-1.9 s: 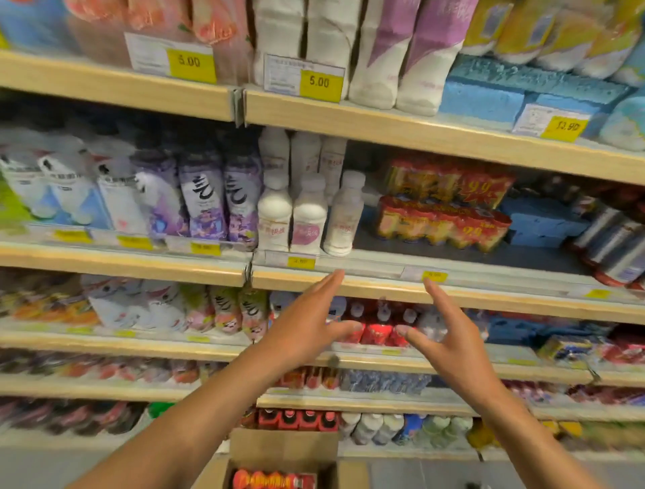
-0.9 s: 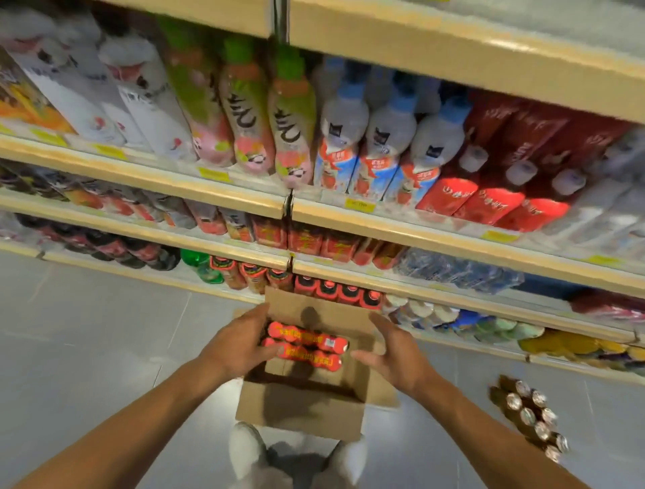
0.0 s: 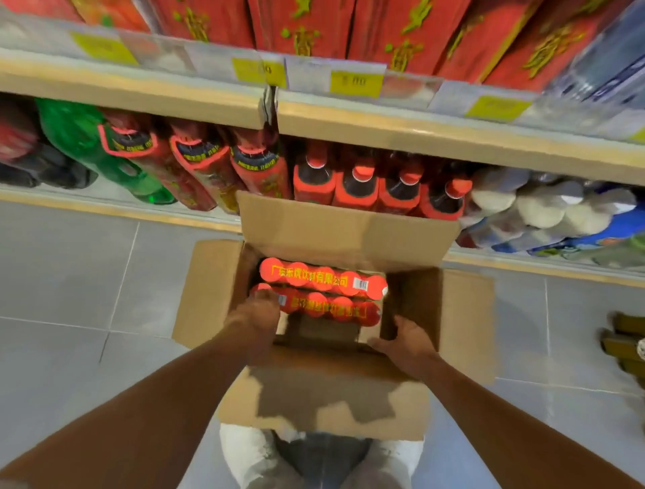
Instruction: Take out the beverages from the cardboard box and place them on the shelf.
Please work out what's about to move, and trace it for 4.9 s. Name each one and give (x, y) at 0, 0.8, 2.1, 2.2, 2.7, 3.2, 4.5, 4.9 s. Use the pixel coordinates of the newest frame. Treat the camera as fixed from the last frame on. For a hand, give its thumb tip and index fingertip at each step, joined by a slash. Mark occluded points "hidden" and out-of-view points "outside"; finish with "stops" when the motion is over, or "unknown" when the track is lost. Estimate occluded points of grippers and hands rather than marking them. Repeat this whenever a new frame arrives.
left hand: (270, 312)/(262, 283) (260, 304)/(261, 271) unknown
right hand: (366, 338)/(386, 321) (355, 321)/(371, 306) unknown

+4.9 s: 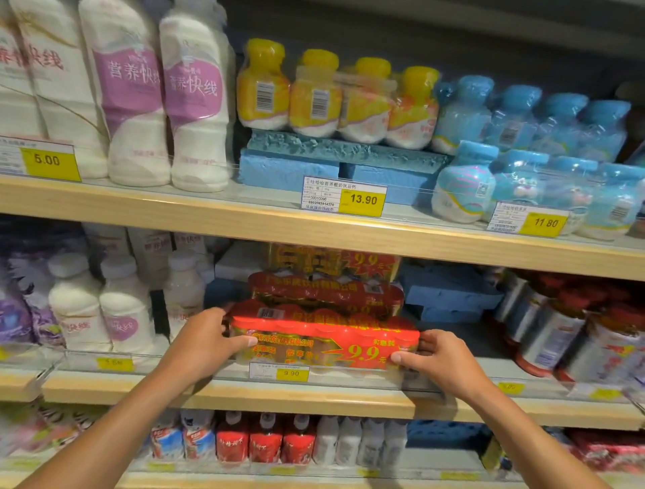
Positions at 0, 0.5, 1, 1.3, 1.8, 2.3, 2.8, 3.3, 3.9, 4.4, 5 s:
red shrink-wrapped can pack: (322, 343) (320, 325) (322, 323) (322, 324) stops
left hand: (259, 338)/(242, 330) (259, 324)/(236, 327) (261, 325)/(235, 338) (261, 336)/(236, 325) (177, 398)/(170, 322) outside/(84, 459) outside outside outside outside outside
right hand: (389, 359)/(401, 353) (385, 337)/(405, 352) (382, 337)/(401, 337) (375, 339)/(408, 333) (258, 398)/(293, 337) outside/(174, 472) outside outside outside outside outside

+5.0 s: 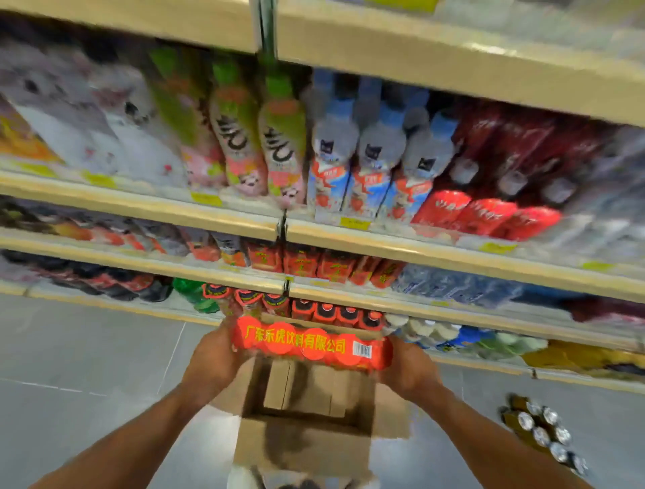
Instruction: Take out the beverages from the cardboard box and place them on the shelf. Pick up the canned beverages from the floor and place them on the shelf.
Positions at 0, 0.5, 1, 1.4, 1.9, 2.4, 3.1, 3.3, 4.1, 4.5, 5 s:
red shrink-wrapped can pack: (312, 344) (299, 226) (458, 42) outside outside outside outside outside stops
left hand: (260, 353)/(244, 328) (83, 219)/(55, 130) unknown
right hand: (368, 368)/(378, 351) (456, 289)/(511, 211) outside unknown

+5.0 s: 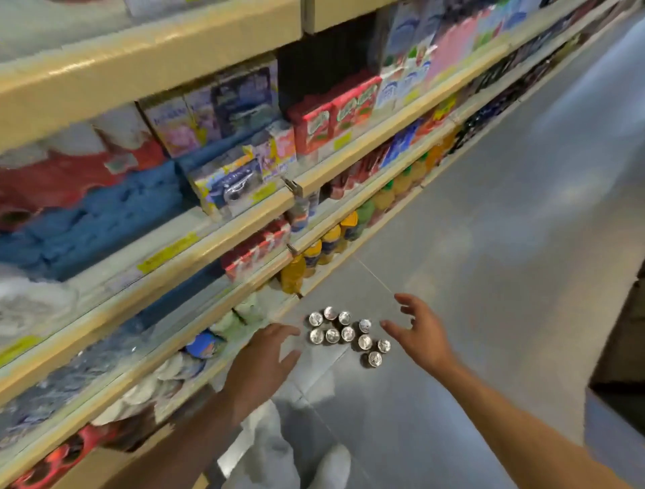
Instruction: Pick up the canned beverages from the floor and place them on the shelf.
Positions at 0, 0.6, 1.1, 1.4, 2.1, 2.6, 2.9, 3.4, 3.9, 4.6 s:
gold drink can: (316, 337) (316, 337) (317, 336) (315, 334) (287, 308) hidden hidden hidden hidden hidden
gold drink can: (333, 337) (333, 337) (329, 335) (332, 337) (422, 258) hidden hidden hidden hidden hidden
left hand: (298, 352)/(301, 334) (317, 345)/(308, 329) (323, 343)/(316, 329) (320, 343)/(312, 329) (326, 357)/(278, 225) unknown
right hand: (380, 323)/(393, 297) (332, 341)/(335, 323) (332, 340)/(333, 327) (337, 344)/(336, 327) (408, 307)/(410, 197) unknown

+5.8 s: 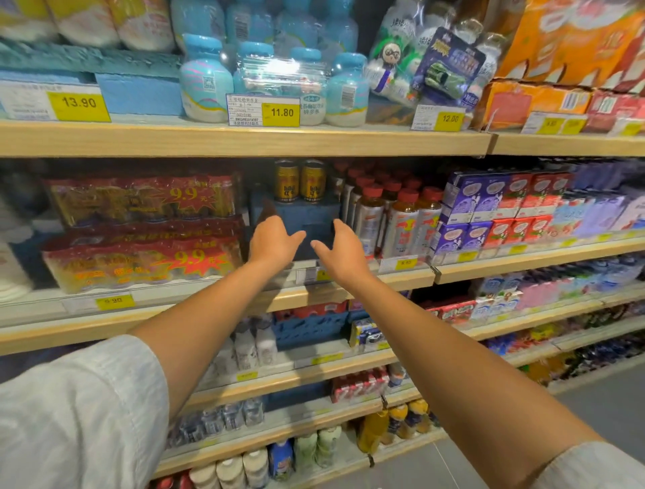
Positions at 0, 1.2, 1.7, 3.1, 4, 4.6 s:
gold drink can: outside outside outside (393, 476) (406, 302) (282, 232)
gold drink can: outside outside outside outside (469, 317) (348, 226)
left hand: (301, 230)/(281, 236) (447, 428)/(440, 396) (389, 487)/(391, 470) (389, 479)/(395, 460) (410, 313)/(403, 286) (290, 233)/(274, 214)
right hand: (313, 240)/(336, 219) (487, 441)/(513, 431) outside outside (457, 327)/(484, 287) (339, 230)/(367, 201)

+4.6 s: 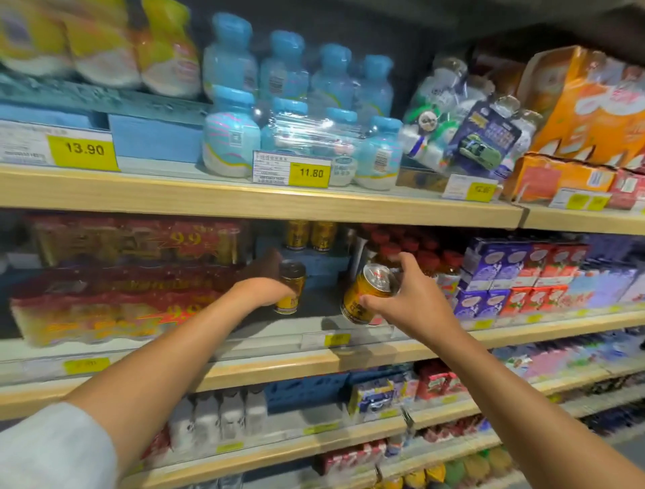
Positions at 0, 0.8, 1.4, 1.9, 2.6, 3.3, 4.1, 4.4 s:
gold drink can: (368, 293) (329, 285) (325, 280) (328, 281) (328, 281) hidden hidden hidden
left hand: (299, 290)/(283, 265) (297, 286)/(281, 264) (303, 287)/(287, 265) (311, 297)/(293, 283) (451, 403)/(432, 369) outside outside outside
right hand: (359, 299)/(389, 266) (322, 289)/(341, 265) (324, 287)/(339, 254) (321, 298)/(337, 301) (472, 414)/(502, 375) outside outside outside

